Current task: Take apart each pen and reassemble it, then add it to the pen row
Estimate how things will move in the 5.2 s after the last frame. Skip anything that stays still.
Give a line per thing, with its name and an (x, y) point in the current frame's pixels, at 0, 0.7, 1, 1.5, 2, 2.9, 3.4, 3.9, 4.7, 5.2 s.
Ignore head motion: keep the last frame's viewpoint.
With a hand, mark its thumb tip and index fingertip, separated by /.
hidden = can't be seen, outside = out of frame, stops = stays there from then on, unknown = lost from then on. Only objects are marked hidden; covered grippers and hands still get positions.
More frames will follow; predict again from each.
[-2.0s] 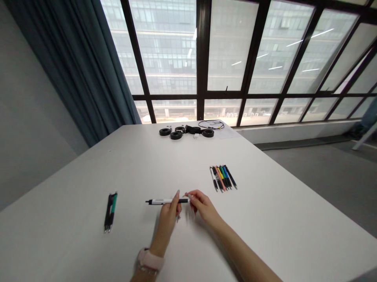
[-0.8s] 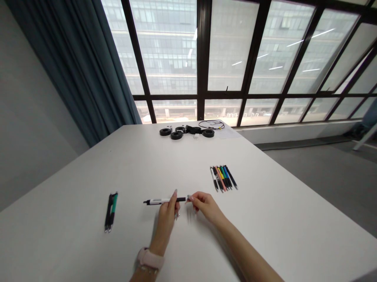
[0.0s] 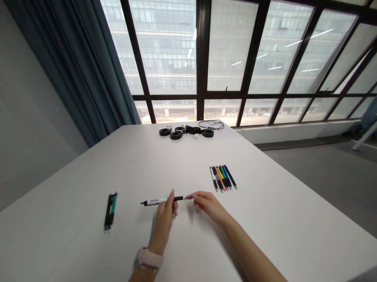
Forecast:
white pen with black grip: (163, 201) (161, 200) (154, 200) (173, 201) (177, 203) (182, 201) stops
thin black ink refill: hidden (186, 198) (189, 193) (193, 191) (191, 196) (190, 196) (189, 197) (188, 199) stops
small silver pen tip cone: (188, 197) (192, 198) (198, 193) (200, 192) hidden hidden hidden hidden hidden (192, 204)
left hand: (175, 191)/(175, 210) (172, 190)/(179, 195) (165, 188)/(172, 192) (182, 195)/(176, 213) (180, 200)/(176, 211) (182, 197)/(180, 195) (182, 208)/(181, 196) (185, 208)/(186, 194) (178, 205)/(181, 192) (169, 200)/(172, 206)
right hand: (192, 195)/(186, 200) (191, 197)/(192, 203) (197, 191)/(198, 198) (199, 190)/(198, 197) (197, 199)/(196, 202) (196, 202)/(195, 202) (195, 203)/(196, 203) (192, 206)/(192, 207) (198, 196)/(193, 194) (194, 204)/(192, 204)

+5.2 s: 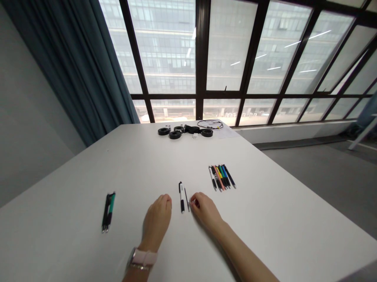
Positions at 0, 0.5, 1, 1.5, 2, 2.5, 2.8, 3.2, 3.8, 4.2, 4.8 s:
white pen with black grip: (181, 197) (181, 197) (181, 197) (181, 197) (181, 197) (181, 197) (181, 197) (181, 197) (181, 198) (175, 189) (166, 187)
left hand: (168, 200)/(171, 206) (168, 200)/(171, 206) (165, 200)/(169, 206) (164, 201)/(167, 206) (164, 200)/(167, 206) (163, 200)/(166, 206) (164, 201)/(168, 205) (182, 201)/(176, 204) (181, 203)/(179, 209) (177, 193)/(176, 202) (171, 190)/(174, 195)
right hand: (193, 203)/(191, 203) (194, 203)/(191, 203) (196, 195)/(194, 198) (202, 186)/(199, 190) (203, 185)/(200, 190) (205, 184)/(202, 187) (204, 184)/(202, 187) (201, 189)/(199, 188) (195, 199)/(192, 191) (188, 207)/(186, 196) (187, 208)/(181, 197)

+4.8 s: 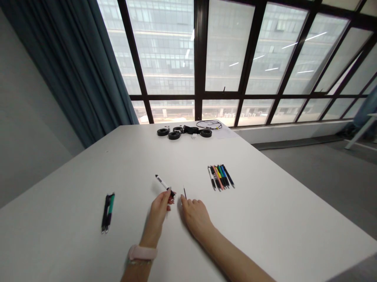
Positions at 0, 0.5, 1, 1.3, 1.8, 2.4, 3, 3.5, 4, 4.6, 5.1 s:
white pen with black grip: (166, 186) (161, 189) (160, 189) (162, 189) (151, 191) (151, 190) (170, 190) (168, 201) (170, 201) (169, 201) (165, 200)
left hand: (171, 189)/(174, 194) (167, 189)/(169, 192) (166, 192)/(168, 192) (167, 191)/(169, 191) (159, 189)/(163, 188) (160, 189)/(164, 189) (180, 193)/(181, 194) (175, 188)/(182, 195) (175, 189)/(180, 202) (177, 190)/(181, 202) (171, 189)/(175, 201)
right hand: (187, 207)/(181, 196) (187, 206)/(179, 198) (185, 205)/(180, 199) (187, 203)/(184, 202) (190, 202)/(186, 201) (189, 202)/(185, 202) (186, 198)/(188, 196) (188, 194)/(192, 194) (193, 189)/(190, 190) (189, 193)/(189, 193) (195, 191)/(195, 188)

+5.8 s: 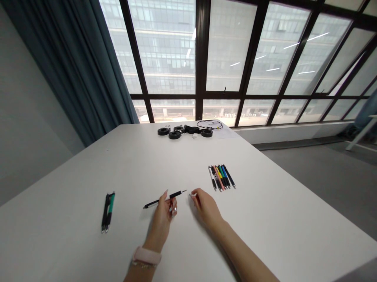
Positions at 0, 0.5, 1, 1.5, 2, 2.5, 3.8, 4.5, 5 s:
right hand: (193, 197)/(190, 195) (195, 190)/(193, 189) (196, 187)/(197, 190) (192, 190)/(192, 191) (189, 192)/(191, 197) (188, 192)/(193, 199) (191, 190)/(192, 192) (189, 195)/(189, 191) (189, 194)/(188, 192)

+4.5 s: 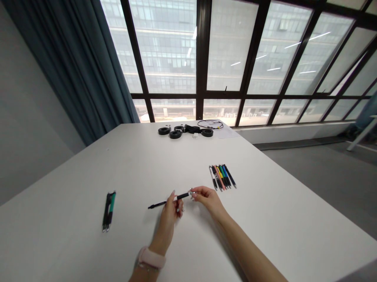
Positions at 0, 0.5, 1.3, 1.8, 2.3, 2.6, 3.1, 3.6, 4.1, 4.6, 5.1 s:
left hand: (176, 187)/(177, 203) (176, 187)/(178, 206) (177, 188)/(176, 204) (178, 188)/(176, 203) (178, 189)/(177, 201) (178, 187)/(178, 200) (178, 186)/(179, 201) (179, 187)/(179, 203) stops
right hand: (192, 194)/(191, 191) (192, 194)/(190, 192) (193, 194)/(191, 191) (193, 196)/(192, 192) (192, 193)/(191, 194) (192, 192)/(191, 195) (193, 190)/(193, 196) (191, 191)/(192, 199) (193, 188)/(197, 209) (191, 191)/(195, 208) (193, 191)/(193, 205)

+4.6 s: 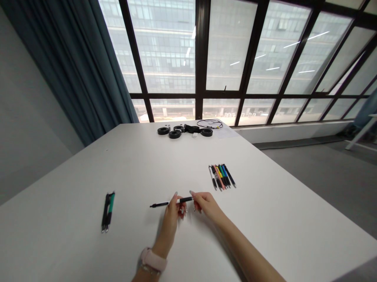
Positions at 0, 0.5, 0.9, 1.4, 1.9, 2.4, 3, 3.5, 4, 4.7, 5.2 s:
white pen with black grip: (172, 202) (172, 202) (174, 203) (172, 202) (174, 203) (173, 202) (172, 202) (176, 197) (173, 195) (181, 190) (210, 175)
left hand: (178, 190)/(182, 204) (179, 190)/(182, 202) (180, 191)/(182, 204) (180, 192)/(181, 204) (180, 193)/(183, 204) (179, 192)/(182, 204) (180, 193)/(183, 199) (159, 192)/(167, 195) (154, 193)/(164, 192) (163, 191)/(174, 186) (168, 193)/(174, 188)
right hand: (191, 191)/(195, 209) (193, 191)/(193, 205) (193, 190)/(195, 206) (195, 187)/(194, 203) (192, 189)/(194, 204) (191, 191)/(193, 206) (192, 188)/(196, 206) (192, 190)/(195, 207) (190, 195)/(189, 194) (195, 194)/(195, 196) (217, 180)/(215, 181)

